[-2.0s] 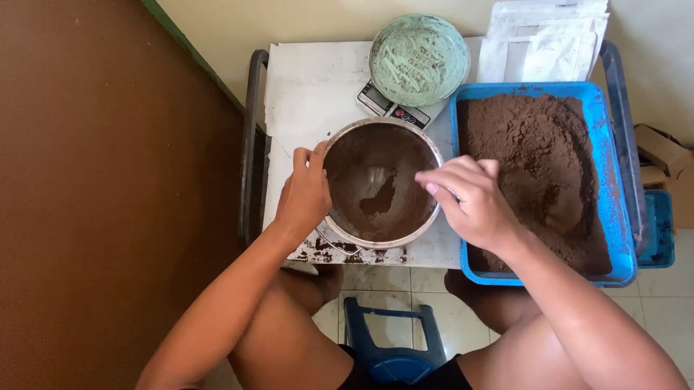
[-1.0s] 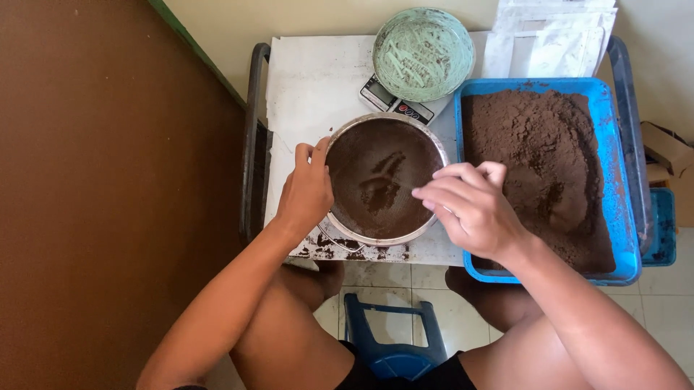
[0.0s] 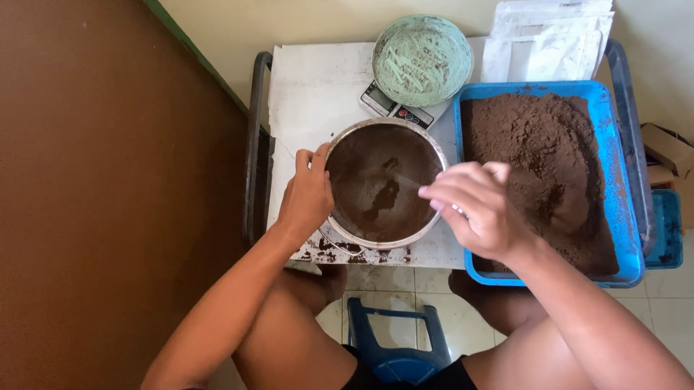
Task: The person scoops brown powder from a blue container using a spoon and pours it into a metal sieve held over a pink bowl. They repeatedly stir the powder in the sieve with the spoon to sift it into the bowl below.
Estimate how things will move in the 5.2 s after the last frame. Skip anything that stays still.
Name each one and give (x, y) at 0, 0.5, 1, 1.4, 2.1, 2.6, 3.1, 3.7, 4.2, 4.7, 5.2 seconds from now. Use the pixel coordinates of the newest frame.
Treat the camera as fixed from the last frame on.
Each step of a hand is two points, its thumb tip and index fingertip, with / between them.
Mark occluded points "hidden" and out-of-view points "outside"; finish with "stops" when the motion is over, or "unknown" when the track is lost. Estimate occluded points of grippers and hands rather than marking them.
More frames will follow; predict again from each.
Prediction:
metal spoon: (415, 186) (414, 187) (419, 181) (424, 169) (423, 176) (420, 176) (426, 179) (472, 167) (430, 174) (420, 196) (423, 188)
left hand: (322, 172)/(327, 146) (325, 172)/(330, 146) (322, 170)/(326, 144) (321, 169)/(324, 141) (320, 170)/(325, 144) (322, 172)/(326, 146) (322, 173)/(326, 146) (352, 171)/(350, 147) (347, 160)/(334, 175) (335, 161)/(325, 148) (334, 162)/(326, 148)
right hand: (431, 197)/(420, 194) (427, 192)/(419, 192) (429, 195)/(424, 197) (430, 188)/(425, 187) (434, 187)/(428, 191) (432, 187)/(426, 186) (444, 194)/(433, 190) (502, 185)/(483, 168) (448, 186)/(435, 177) (439, 204)/(423, 198) (439, 194)/(431, 189)

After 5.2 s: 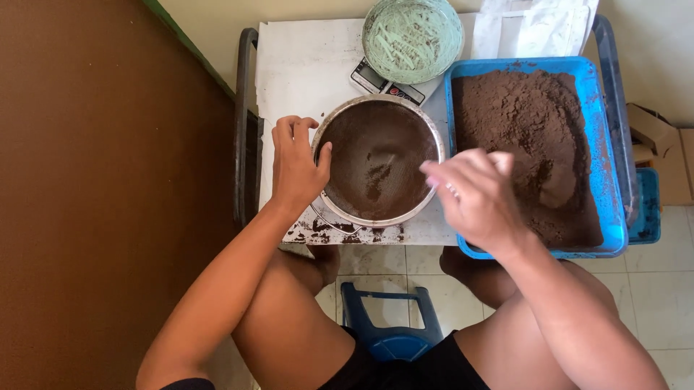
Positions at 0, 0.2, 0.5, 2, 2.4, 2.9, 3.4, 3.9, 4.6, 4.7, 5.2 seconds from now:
metal spoon: (416, 166) (418, 183) (420, 144) (408, 163) (414, 145) (426, 158) (424, 137) (481, 101) (455, 175) (455, 176) (463, 170)
round metal mesh sieve: (378, 160) (380, 160) (380, 158) (371, 156) (372, 158) (372, 157) (374, 157) (373, 150) (387, 99) (395, 107) (439, 133)
left hand: (326, 143)/(317, 128) (325, 144)/(315, 128) (325, 143)/(314, 128) (308, 135)/(305, 132) (308, 136)/(307, 135) (307, 137)/(305, 135) (308, 141)/(306, 137) (305, 135)/(301, 127) (295, 113)/(286, 108) (303, 120)/(293, 115) (347, 181)/(333, 181)
right hand: (432, 172)/(424, 167) (436, 188)/(423, 187) (440, 154)/(428, 150) (424, 183)/(416, 175) (431, 170)/(421, 160) (455, 165)/(439, 165) (443, 155)/(433, 146) (523, 132)/(512, 128) (489, 163)/(473, 156) (489, 163)/(473, 157) (497, 161)/(479, 155)

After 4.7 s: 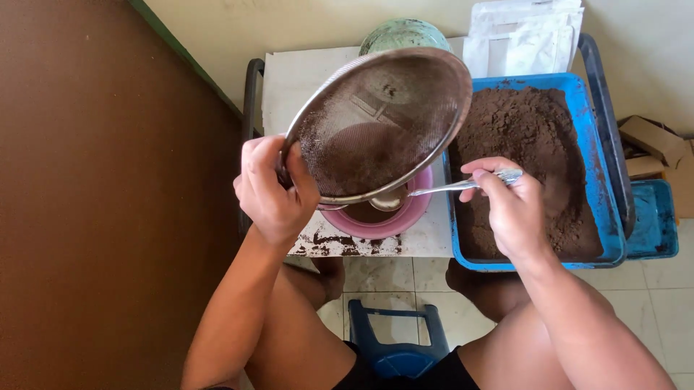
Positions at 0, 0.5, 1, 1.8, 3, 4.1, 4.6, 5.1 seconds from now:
metal spoon: (445, 187) (450, 182) (503, 169) hidden (429, 173) (492, 177) (488, 177) (482, 178)
round metal mesh sieve: (376, 126) (416, 146) (422, 159) (445, 182) (362, 117) (413, 171) (412, 168) (408, 162)
left hand: (294, 139)/(286, 135) (334, 192)/(321, 192) (335, 216)/(335, 237) (344, 231)/(358, 267) (273, 145)/(257, 166) (348, 217)/(346, 244) (327, 233)/(330, 261) (327, 225)/(328, 250)
right hand: (475, 175)/(460, 169) (482, 172)/(465, 168) (471, 160)/(459, 171) (485, 162)/(474, 178) (456, 168)/(444, 164) (460, 165)/(451, 179) (457, 178)/(447, 170) (452, 171)/(447, 184)

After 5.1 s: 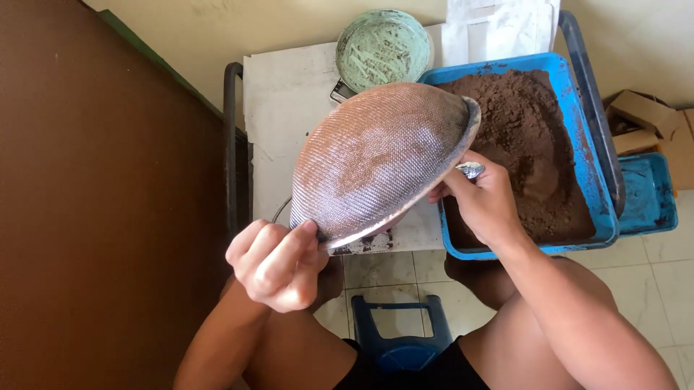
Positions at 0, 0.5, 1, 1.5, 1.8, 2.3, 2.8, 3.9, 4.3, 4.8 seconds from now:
metal spoon: (468, 169) (471, 169) (422, 171) (467, 182) (474, 189) (478, 204) (468, 206) (459, 215) (457, 219) (439, 224)
round metal mesh sieve: (383, 163) (385, 164) (297, 117) (276, 125) (307, 142) (347, 165) (355, 158) stops
left hand: (306, 232)/(311, 257) (313, 235)/(319, 257) (216, 186)/(226, 232) (210, 154)/(197, 159) (243, 152)/(232, 154) (291, 158)/(285, 159) (320, 166)/(324, 148) (370, 221)/(382, 194) (363, 208)/(360, 200) (368, 206)/(365, 203)
right hand: (438, 164)/(433, 178) (436, 158)/(431, 176) (454, 170)/(441, 168) (513, 198)/(509, 189) (525, 209)/(521, 196) (538, 223)/(530, 210) (515, 221)/(507, 209) (504, 222)/(495, 215) (501, 230)/(491, 218) (479, 236)/(470, 223)

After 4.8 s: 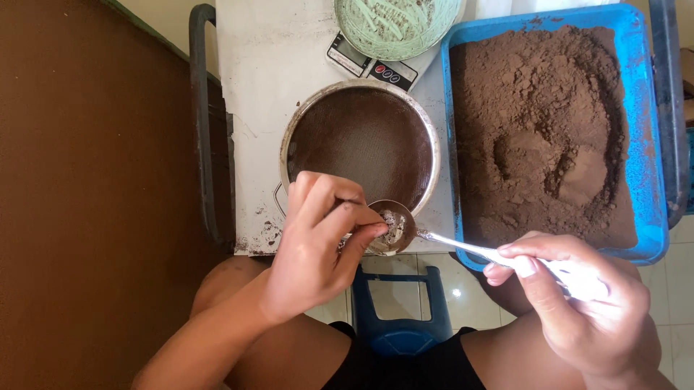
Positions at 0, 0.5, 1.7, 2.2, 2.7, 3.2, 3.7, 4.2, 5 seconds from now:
metal spoon: (468, 247) (463, 246) (690, 131) outside (650, 71) (634, 90) (640, 98) (532, 125) (403, 150)
left hand: (381, 226)/(377, 225) (391, 244)/(386, 218) (514, 146)/(536, 127) (507, 172)/(478, 184) (492, 195)/(495, 190) (489, 195)/(485, 193) (481, 186)/(456, 204) (328, 118)/(303, 106) (302, 123)/(301, 101)
right hand: (521, 272)/(511, 252) (514, 270)/(507, 249) outside/(692, 156) outside (651, 101)/(655, 74) (683, 105)/(658, 93) outside/(678, 99) (598, 133)/(574, 129) (429, 170)/(410, 160)

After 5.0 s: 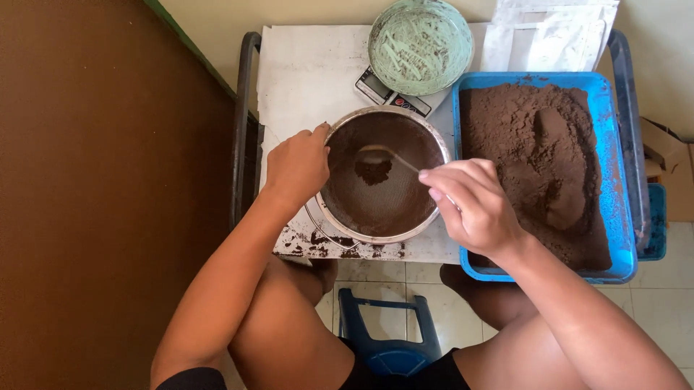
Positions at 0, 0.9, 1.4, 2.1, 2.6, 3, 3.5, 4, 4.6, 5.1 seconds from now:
metal spoon: (412, 168) (404, 191) (417, 168) (414, 154) (418, 159) (417, 160) (411, 170) (417, 156) (421, 165) (430, 153)
right hand: (433, 185)/(417, 176) (418, 207)/(410, 203) (430, 189)/(423, 186) (433, 172)/(421, 170) (439, 177)/(426, 174) (438, 178)/(428, 174) (429, 176)/(413, 173) (434, 166)/(417, 154) (440, 169)/(423, 166) (448, 162)/(432, 154)

